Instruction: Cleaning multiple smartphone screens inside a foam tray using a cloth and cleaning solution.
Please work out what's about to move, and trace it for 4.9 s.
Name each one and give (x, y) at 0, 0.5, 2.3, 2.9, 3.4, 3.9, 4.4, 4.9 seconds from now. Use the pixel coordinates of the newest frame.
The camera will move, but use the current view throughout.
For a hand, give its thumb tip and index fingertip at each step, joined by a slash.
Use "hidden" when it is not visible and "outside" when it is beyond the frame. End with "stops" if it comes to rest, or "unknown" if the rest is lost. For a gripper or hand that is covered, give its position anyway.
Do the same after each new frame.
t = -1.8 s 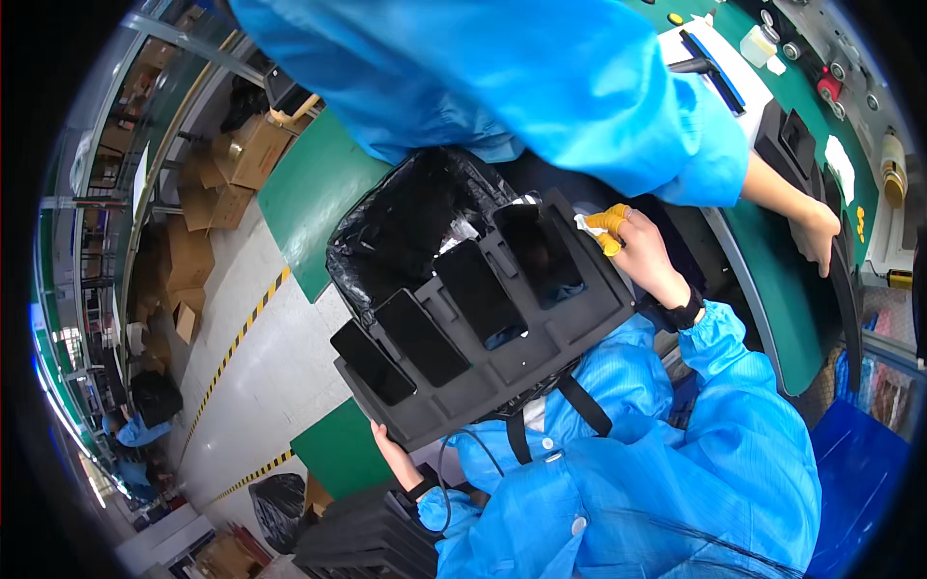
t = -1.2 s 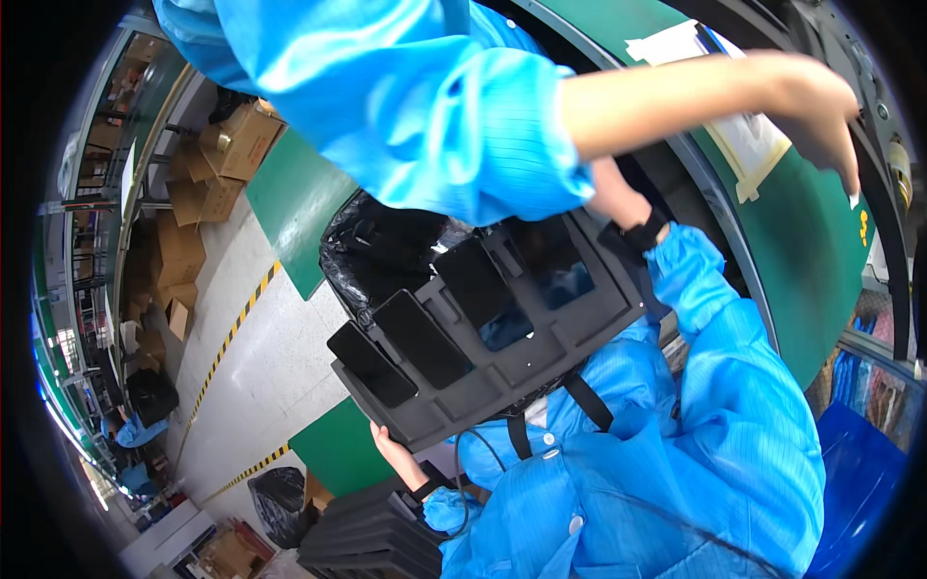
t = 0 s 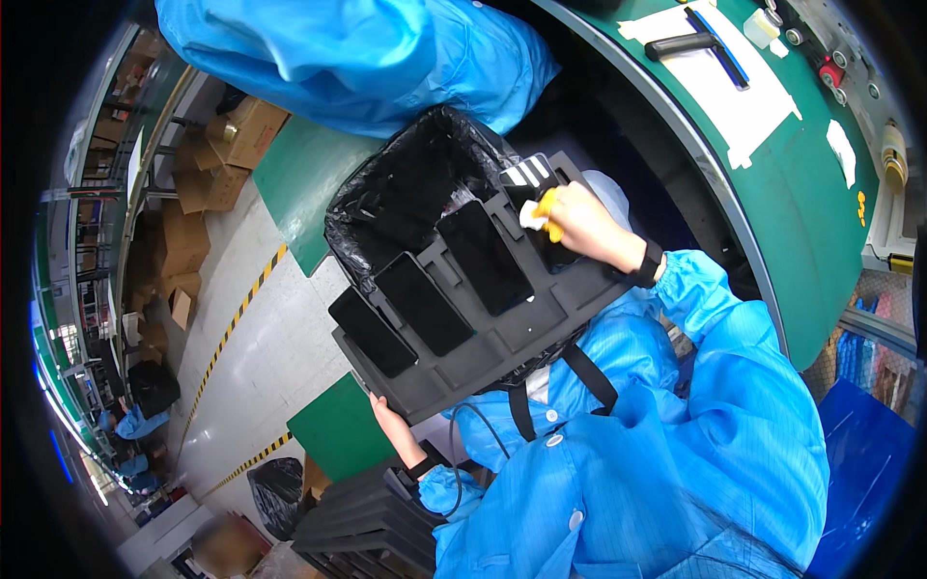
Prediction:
white cleaning cloth: (532, 216) (514, 183) (504, 282) (483, 300) (480, 205) (528, 285) (620, 196) (738, 271)
black foam tray with four phones: (478, 301) (479, 299) (478, 301) (478, 302) (474, 303) (475, 301) (463, 314) (576, 307)
left hand: (378, 401)/(376, 386) (377, 402)/(374, 389) (384, 398)/(377, 388) (385, 398)/(378, 389) (386, 398)/(380, 386) (384, 399)/(377, 387) (399, 391)/(382, 373) (402, 385)/(370, 347)
right hand: (549, 230)/(541, 223) (533, 200)/(520, 187) (529, 280)/(516, 273) (505, 309)/(492, 299) (497, 211)/(487, 201) (542, 289)/(532, 282) (628, 194)/(612, 181) (747, 272)/(742, 246)

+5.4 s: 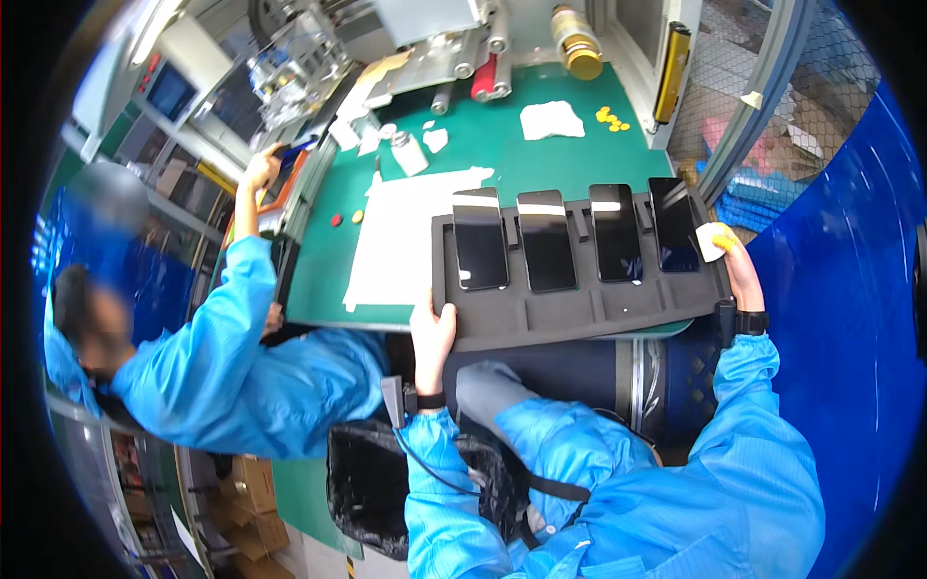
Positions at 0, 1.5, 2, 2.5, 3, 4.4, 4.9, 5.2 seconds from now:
white cleaning cloth: (711, 242) (586, 267) outside outside outside outside outside outside
black foam tray with four phones: (579, 268) (493, 255) stops
left hand: (449, 308)/(435, 282) (461, 392)/(447, 381) outside outside outside outside outside outside
right hand: (712, 239)/(706, 228) (608, 258)/(578, 249) outside outside outside outside outside outside

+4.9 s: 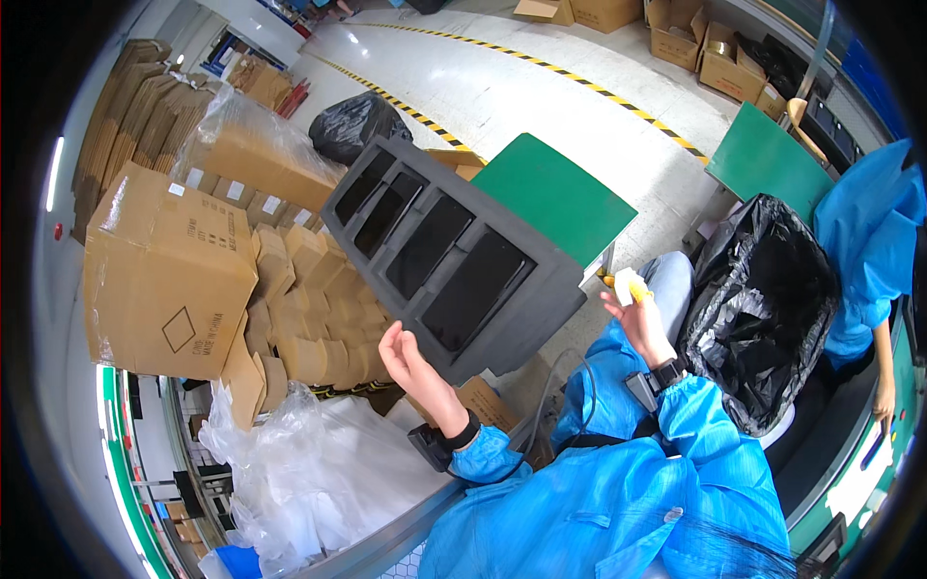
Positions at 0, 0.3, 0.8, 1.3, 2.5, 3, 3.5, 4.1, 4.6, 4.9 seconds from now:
white cleaning cloth: (627, 285) (630, 303) (634, 313) (638, 315) (610, 284) (589, 253) (589, 240) (579, 231) (589, 238) hidden
stack of black foam trays with phones: (432, 249) (437, 249) (435, 252) (436, 252) (434, 257) (436, 253) (440, 251) (441, 248) (449, 243) (466, 242)
black smartphone screen: (475, 291) (475, 288) (473, 288) (472, 290) (476, 300) (487, 290) (495, 285) (496, 280) (506, 272) (541, 265)
black smartphone screen: (429, 246) (431, 245) (429, 245) (431, 245) (430, 254) (435, 249) (441, 246) (440, 242) (449, 239) (473, 237)
black smartphone screen: (388, 214) (392, 213) (391, 213) (393, 212) (389, 220) (393, 219) (393, 220) (393, 219) (400, 216) (413, 216)
left hand: (406, 334)/(396, 324) (442, 331)/(409, 314) (428, 354)/(429, 342) (437, 361)/(425, 346) (450, 379)/(441, 374) (436, 366)/(443, 339) (435, 344)/(447, 323) (448, 343)/(458, 324) (458, 340)/(469, 320) (463, 338)/(474, 321)
right hand: (637, 281)/(618, 274) (640, 300)/(625, 293) (638, 312)/(631, 304) (643, 313)/(634, 308) (620, 279)/(602, 270) (599, 249)/(579, 239) (598, 232)/(582, 229) (578, 235)/(566, 228) (583, 237)/(570, 231) (614, 220)/(599, 221)

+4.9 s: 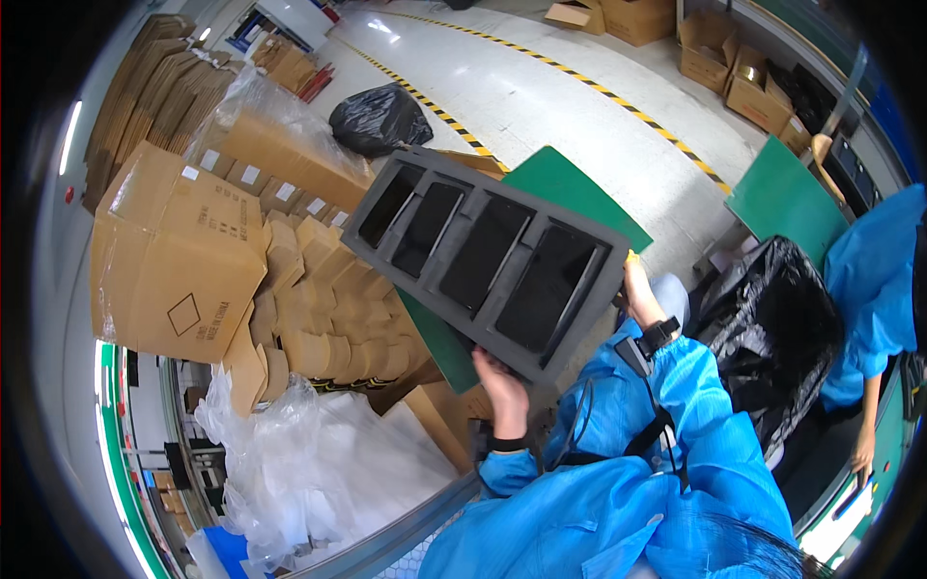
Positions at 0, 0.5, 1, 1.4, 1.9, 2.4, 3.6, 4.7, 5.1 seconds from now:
stack of black foam trays with phones: (478, 258) (477, 273) (481, 274) (481, 270) (478, 272) (473, 283) (472, 315) (733, 401) (727, 395)
black smartphone screen: (550, 287) (563, 317) (586, 311) (589, 286) (581, 289) (576, 303) (567, 319) (781, 466) (779, 464)
black smartphone screen: (485, 253) (490, 268) (492, 260) (493, 248) (487, 247) (482, 255) (480, 298) (782, 425) (779, 421)
black smartphone screen: (427, 227) (435, 250) (434, 266) (430, 270) (425, 272) (419, 287) (398, 336) (700, 384) (696, 378)
left hand: (467, 353)/(479, 336) (373, 252)/(390, 248) (366, 290)/(383, 285) (361, 301)/(376, 297) (360, 297)/(375, 292) (355, 302)/(369, 298) (359, 297)/(373, 294) (628, 276)/(636, 288) (628, 278)/(636, 291)
right hand: (627, 248)/(612, 247) (637, 309)/(627, 302) (625, 306)/(620, 303) (625, 263)/(629, 261) (642, 248)/(624, 249) (611, 249)/(617, 253) (622, 251)/(620, 261) (804, 491)/(802, 480) (794, 479)/(793, 467)

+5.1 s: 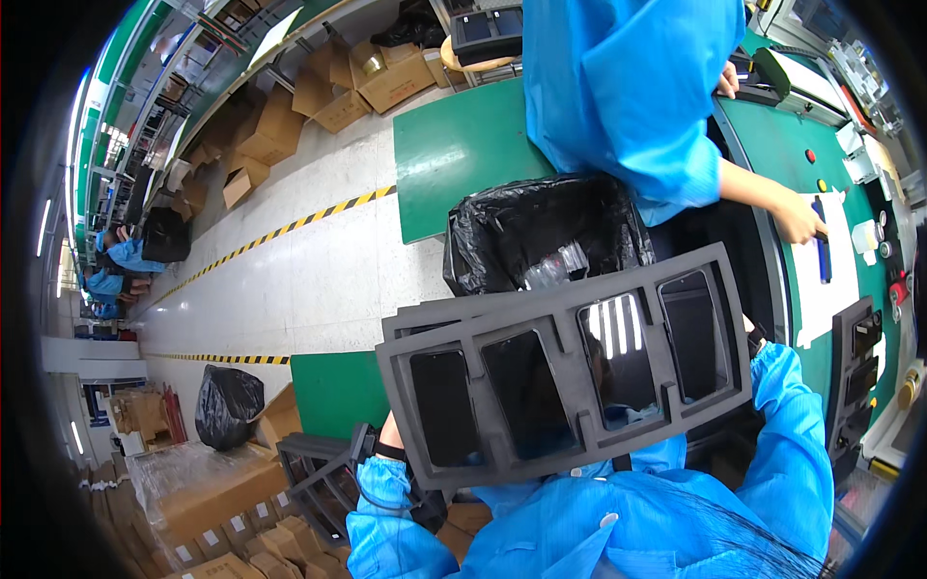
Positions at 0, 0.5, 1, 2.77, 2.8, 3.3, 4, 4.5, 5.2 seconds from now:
white cleaning cloth: hidden (753, 297) (741, 320) (754, 295) (753, 293) (673, 352) (654, 232) (687, 245) (671, 359)
stack of black foam trays with phones: (565, 376) (572, 359) stops
black smartphone screen: (694, 336) (684, 327) (684, 327) (685, 314) (686, 309) stops
black smartphone screen: (620, 362) (608, 339) stops
black smartphone screen: (527, 395) (516, 379) (509, 365) (518, 356) stops
left hand: (402, 401)/(419, 397) (363, 375)/(364, 367) (549, 370)/(485, 373) (708, 325)/(669, 308) (707, 315)/(668, 301) (677, 408)/(676, 374) (677, 411)/(677, 376) (670, 418)/(673, 384) (647, 423)/(652, 414)
right hand: (734, 301)/(723, 292) (759, 298)/(754, 289) (745, 317)/(740, 300) (753, 305)/(756, 289) (755, 301)/(760, 284) (684, 367)/(673, 358) (675, 250)/(657, 233) (691, 252)/(680, 235) (678, 385)/(661, 373)

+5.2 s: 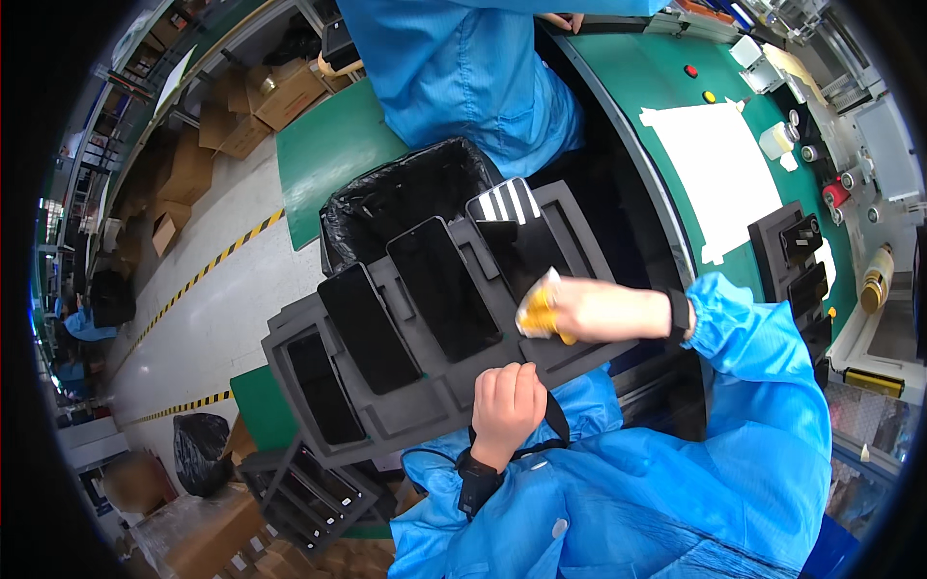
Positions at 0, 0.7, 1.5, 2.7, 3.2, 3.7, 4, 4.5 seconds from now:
white cleaning cloth: (536, 304) (551, 250) (477, 335) (420, 245) (479, 308) (466, 349) (474, 353) (425, 385)
stack of black foam trays with phones: (446, 326) (443, 329) (424, 334) (423, 339) (421, 334) (418, 338) (411, 339) (408, 344)
left hand: (530, 376)/(530, 365) (534, 378)/(535, 369) (488, 402)/(487, 391) (494, 406)/(490, 397) (491, 406)/(488, 397) (484, 412)/(483, 406) (452, 423)/(449, 416) (448, 437)/(440, 426)
right hand: (553, 331)/(525, 321) (575, 267)/(546, 254) (505, 354)/(482, 348) (449, 247)/(418, 239) (499, 326)/(488, 319) (494, 360)/(480, 353) (500, 356)/(485, 349) (443, 372)/(429, 369)

